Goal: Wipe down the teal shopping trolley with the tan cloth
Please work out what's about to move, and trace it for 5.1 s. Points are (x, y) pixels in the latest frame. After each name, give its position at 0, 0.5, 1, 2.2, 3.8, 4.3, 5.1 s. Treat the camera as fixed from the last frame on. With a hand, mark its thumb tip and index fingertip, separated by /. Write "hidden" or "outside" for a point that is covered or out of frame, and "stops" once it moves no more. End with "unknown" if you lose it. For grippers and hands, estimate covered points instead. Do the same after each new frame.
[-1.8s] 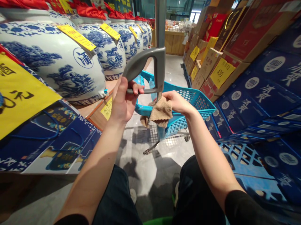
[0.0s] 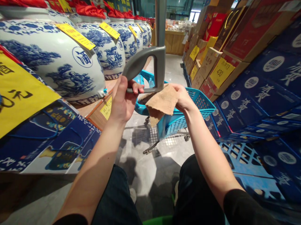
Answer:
teal shopping trolley: (171, 119) (172, 118) (172, 120) (172, 121) (178, 120) (178, 121) (179, 123)
tan cloth: (162, 102) (161, 112) (161, 106) (173, 97) (176, 96) (176, 98) (177, 101)
left hand: (121, 65)/(133, 82) (121, 64)/(132, 84) (124, 66)/(133, 82) (142, 92)/(149, 80) (144, 90)/(148, 80) (147, 91)/(148, 79) (146, 92)/(151, 80)
right hand: (158, 97)/(160, 98) (155, 104)/(156, 102) (156, 101)/(158, 100) (168, 79)/(166, 83) (163, 82)/(166, 83) (169, 84)/(170, 87) (168, 85)/(167, 88)

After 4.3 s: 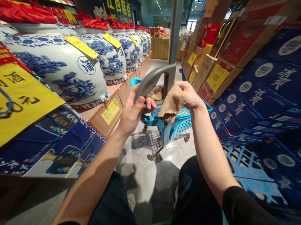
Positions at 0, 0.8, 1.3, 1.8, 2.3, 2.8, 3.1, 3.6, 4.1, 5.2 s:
tan cloth: (172, 103) (173, 105) (172, 103) (171, 93) (171, 92) (171, 94) (172, 91) (168, 88) (167, 86) (167, 89)
right hand: (164, 90)/(166, 92) (163, 91)/(164, 93) (163, 95)/(163, 93) (165, 84)/(164, 84) (164, 82)/(164, 83) (167, 82)/(169, 86) (165, 86)/(166, 83) (155, 75)/(162, 75) (156, 74)/(161, 68) (155, 75)/(159, 78)

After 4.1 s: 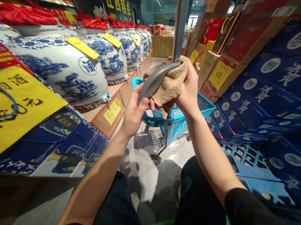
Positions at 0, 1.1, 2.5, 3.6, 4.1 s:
teal shopping trolley: (173, 121) (171, 121) (173, 112) stops
tan cloth: (169, 85) (168, 88) (175, 78) (178, 84) (182, 83)
left hand: (145, 98)/(149, 85) (141, 94)/(147, 82) (156, 80)/(159, 70) (157, 83)/(160, 73) (155, 83)/(159, 72)
right hand: (157, 73)/(162, 67) (157, 74)/(161, 77) (165, 67)/(167, 68) (169, 81)/(173, 84) (175, 76)/(177, 78)

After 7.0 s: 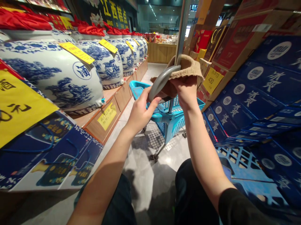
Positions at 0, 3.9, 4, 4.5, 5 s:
teal shopping trolley: (169, 117) (168, 119) stops
tan cloth: (184, 70) (158, 84) (166, 81) (163, 85) (174, 80)
left hand: (160, 98)/(158, 88) (145, 101)/(148, 94) (150, 103)/(150, 94) (146, 108)/(149, 100) (152, 113)/(153, 102)
right hand: (166, 79)/(171, 70) (151, 99)/(145, 90) (153, 97)/(147, 85) (155, 107)/(140, 97) (150, 96)/(150, 98)

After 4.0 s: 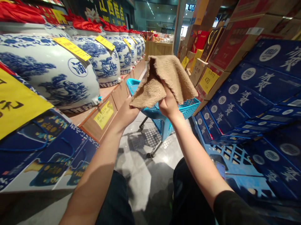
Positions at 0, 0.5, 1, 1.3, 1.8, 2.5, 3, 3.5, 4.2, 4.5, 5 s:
teal shopping trolley: (165, 119) (164, 122) (166, 120) (162, 118) (152, 113) (148, 113) stops
tan cloth: (164, 80) (161, 83) (172, 79) (176, 76) (183, 77) (181, 83) (187, 82) (191, 76) (194, 86) (191, 74) (180, 68)
left hand: (147, 101)/(147, 92) (143, 107)/(146, 99) (149, 111)/(150, 100) (156, 112)/(154, 106) (142, 105)/(142, 97) (145, 112)/(142, 99) stops
right hand: (151, 96)/(144, 84) (153, 105)/(138, 96) (148, 94)/(148, 97) (156, 101)/(157, 86) (164, 95)/(164, 88) (185, 83)/(180, 74) (179, 89)/(175, 89) (182, 85)/(179, 71) (196, 74)/(189, 69) (191, 74)/(190, 55) (177, 83)/(173, 69)

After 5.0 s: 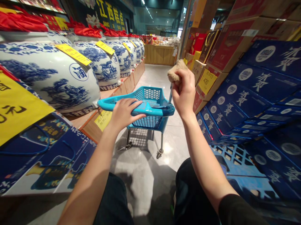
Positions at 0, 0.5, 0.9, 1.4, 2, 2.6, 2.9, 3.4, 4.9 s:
tan cloth: (177, 71) (180, 70) (182, 77) (184, 74) (178, 71) (179, 69) (180, 83) (180, 80) (218, 73)
left hand: (145, 115)/(142, 103) (145, 115)/(143, 103) (144, 116)/(141, 104) (153, 114)/(154, 105) (154, 109)/(153, 111) (157, 111)/(155, 111) stops
right hand: (175, 85)/(171, 72) (174, 84)/(173, 75) (176, 91)/(168, 85) (180, 88)/(175, 79) (178, 82)/(172, 71) (177, 81)/(170, 74) (178, 94)/(171, 86) (177, 92)/(171, 85) (223, 72)/(224, 64)

